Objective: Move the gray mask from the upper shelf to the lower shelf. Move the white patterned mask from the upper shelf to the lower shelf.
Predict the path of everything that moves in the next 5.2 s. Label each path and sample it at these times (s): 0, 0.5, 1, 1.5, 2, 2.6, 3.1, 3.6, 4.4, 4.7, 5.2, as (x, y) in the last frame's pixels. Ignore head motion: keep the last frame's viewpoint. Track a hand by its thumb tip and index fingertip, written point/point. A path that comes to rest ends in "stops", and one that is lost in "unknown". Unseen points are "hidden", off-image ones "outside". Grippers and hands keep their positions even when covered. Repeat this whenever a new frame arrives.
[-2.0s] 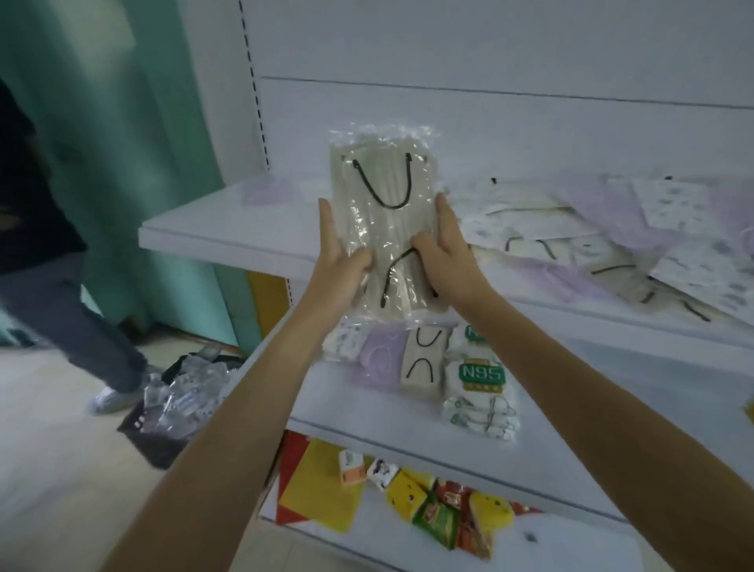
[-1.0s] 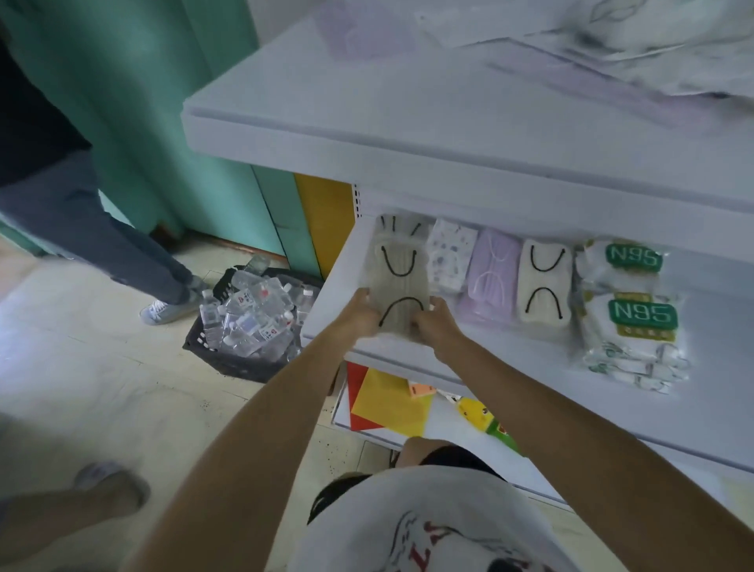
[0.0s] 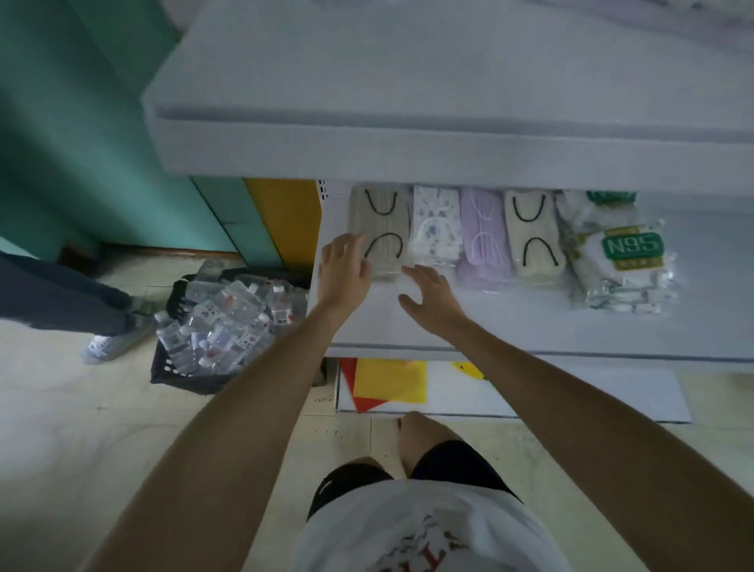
left hand: (361, 257)/(359, 233) (547, 302)/(567, 266) outside outside outside outside outside outside outside outside outside
right hand: (401, 294)/(405, 265) (540, 369)/(536, 329) outside outside outside outside outside outside outside outside outside

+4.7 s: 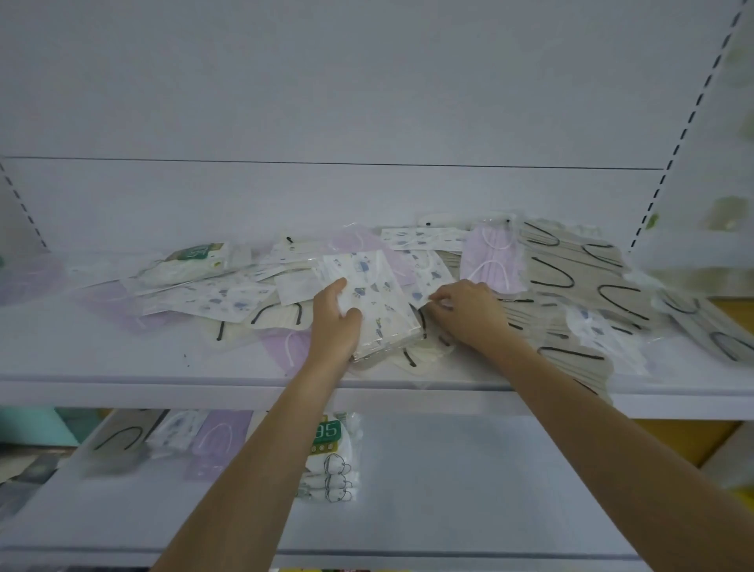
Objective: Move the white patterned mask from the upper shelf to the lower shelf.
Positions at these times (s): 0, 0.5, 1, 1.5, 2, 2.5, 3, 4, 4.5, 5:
white patterned mask packets: (371, 301) (366, 298) (374, 299) (372, 291) (370, 292) (367, 293) (402, 276) (183, 441) outside (103, 449)
left hand: (351, 312)/(344, 277) (360, 299)/(365, 286) (358, 310)/(346, 274) (361, 295)/(331, 271) (345, 300)/(346, 276) (353, 282)/(344, 271) (382, 304)/(334, 246) (212, 456)/(168, 380) (107, 569)/(118, 511) (125, 480)/(137, 456)
right hand: (427, 301)/(430, 296) (382, 301)/(387, 321) (431, 247)/(433, 250) (397, 236)/(398, 242) (421, 248)/(419, 257) (452, 219)/(454, 212) (421, 295)/(415, 287) (265, 417)/(256, 365) outside/(124, 569) (171, 474)/(169, 463)

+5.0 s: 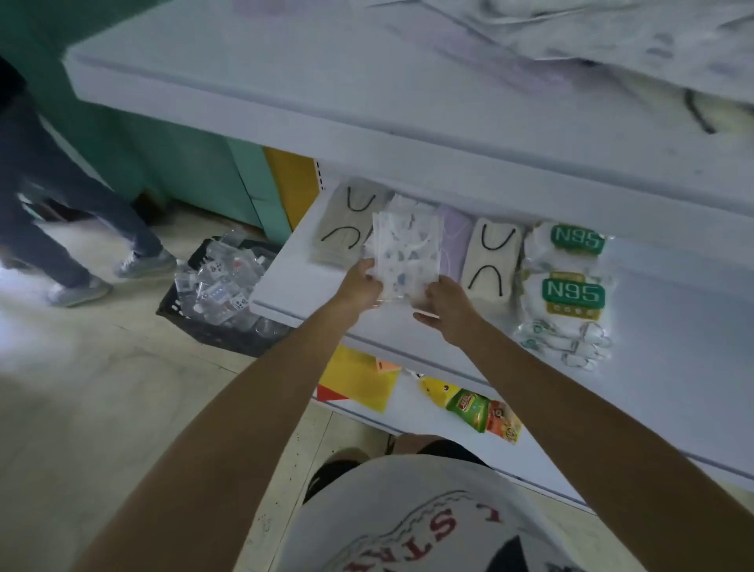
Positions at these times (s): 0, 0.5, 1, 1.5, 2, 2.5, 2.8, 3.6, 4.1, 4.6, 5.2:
white patterned mask packets: (405, 256) (380, 227) (356, 223) stops
left hand: (381, 286)/(384, 264) (337, 255)/(340, 238) (325, 255)/(333, 236) (308, 252)/(327, 242) (356, 37)/(374, 15) outside (392, 3)/outside outside outside outside outside
right hand: (427, 294)/(420, 281) (402, 250)/(400, 244) (396, 258)/(414, 243) (348, 287)/(330, 261) (470, 114)/(482, 80) (439, 10)/outside outside outside outside (410, 25)/outside outside

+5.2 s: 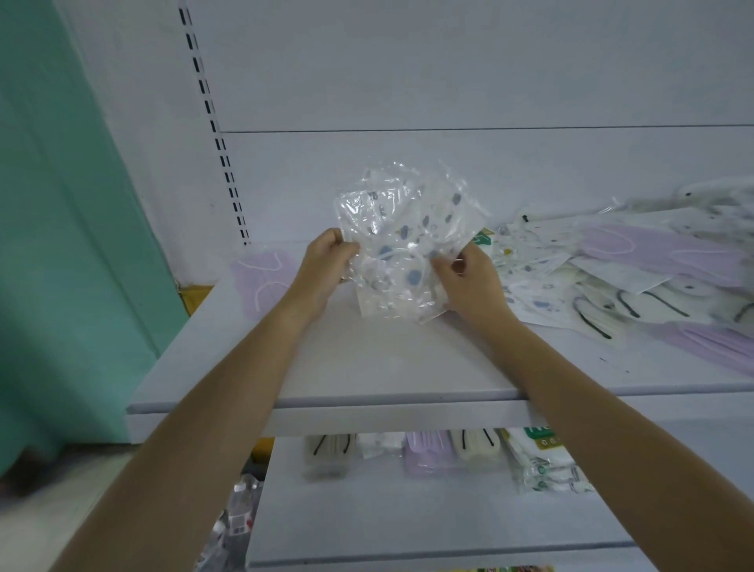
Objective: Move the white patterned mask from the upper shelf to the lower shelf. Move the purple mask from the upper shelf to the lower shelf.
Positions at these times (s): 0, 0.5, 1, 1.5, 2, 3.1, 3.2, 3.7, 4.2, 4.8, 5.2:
white patterned mask packets: (404, 244) (392, 261) (346, 241) (376, 261) (345, 238) (367, 364) (348, 439) (350, 525) (398, 433) (387, 424) (378, 445)
left hand: (354, 250)/(356, 248) (372, 256)/(363, 224) (319, 247)/(327, 224) (375, 270)/(371, 242) (316, 251)/(330, 229) (343, 398)/(279, 310) (326, 463)/(319, 398) (343, 524)/(335, 488) (383, 470)/(368, 450) (371, 465)/(364, 449) (360, 480)/(362, 460)
right hand: (435, 250)/(440, 258) (420, 261)/(439, 226) (423, 262)/(431, 288) (395, 306)/(376, 293) (435, 291)/(424, 284) (384, 360)/(442, 296) (368, 441)/(423, 365) (387, 553)/(375, 541) (425, 464)/(411, 446) (393, 423)/(399, 410) (405, 476)/(390, 445)

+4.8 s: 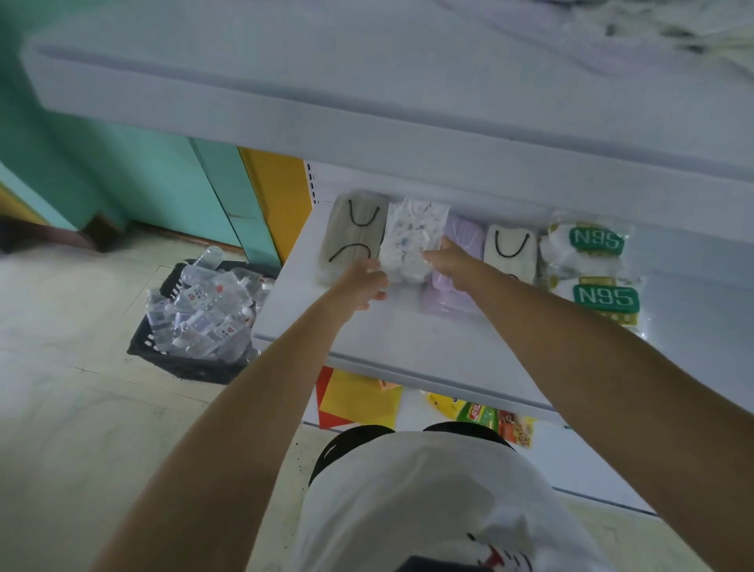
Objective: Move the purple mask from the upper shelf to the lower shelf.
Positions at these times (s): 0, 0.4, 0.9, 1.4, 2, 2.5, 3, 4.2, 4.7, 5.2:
purple mask packets: outside outside outside outside (362, 8) outside outside outside outside outside
left hand: (385, 280)/(381, 266) (366, 283)/(375, 267) outside/(414, 15) outside/(317, 10) (368, 37)/outside outside outside outside outside outside
right hand: (421, 252)/(433, 243) (419, 297)/(411, 264) (375, 199)/(335, 203) (464, 20)/(493, 49) (468, 32)/outside outside outside outside (501, 33)/(500, 51) (520, 24)/(513, 34)

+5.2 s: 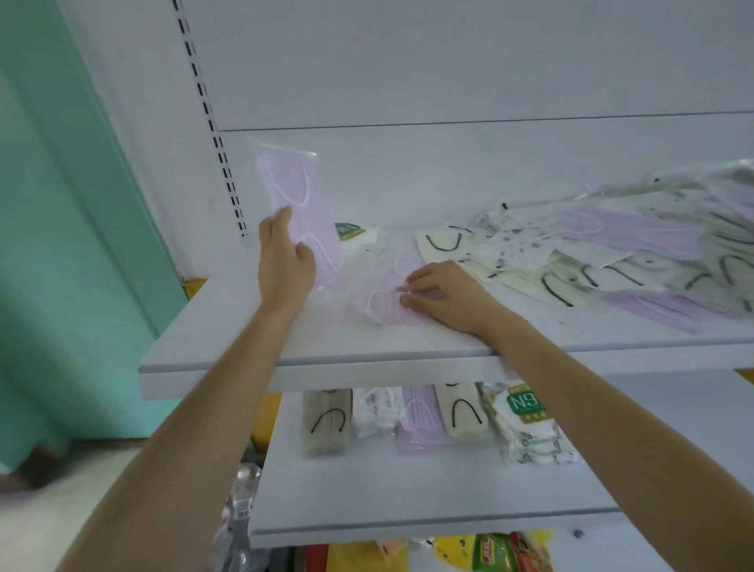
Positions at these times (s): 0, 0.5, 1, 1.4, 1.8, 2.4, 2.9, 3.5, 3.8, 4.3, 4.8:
purple mask packets: (299, 216) (455, 247) (571, 279) (547, 265) (582, 271) (570, 276) (568, 272) (626, 239) (716, 237) (710, 240) (745, 231)
left hand: (294, 244)/(283, 208) (441, 251)/(455, 221) (554, 282)/(544, 258) (551, 289)/(514, 252) (567, 253)/(566, 251) (567, 279)/(552, 261) (563, 256)/(566, 261) (604, 268)/(602, 193) (693, 240)/(693, 201) (732, 247)/(675, 214) (728, 259)/(702, 191)
right hand: (401, 294)/(400, 291) (492, 282)/(481, 243) (681, 351)/(654, 310) outside outside (662, 242)/(645, 220) (650, 248)/(672, 268) outside/(735, 240) outside outside outside

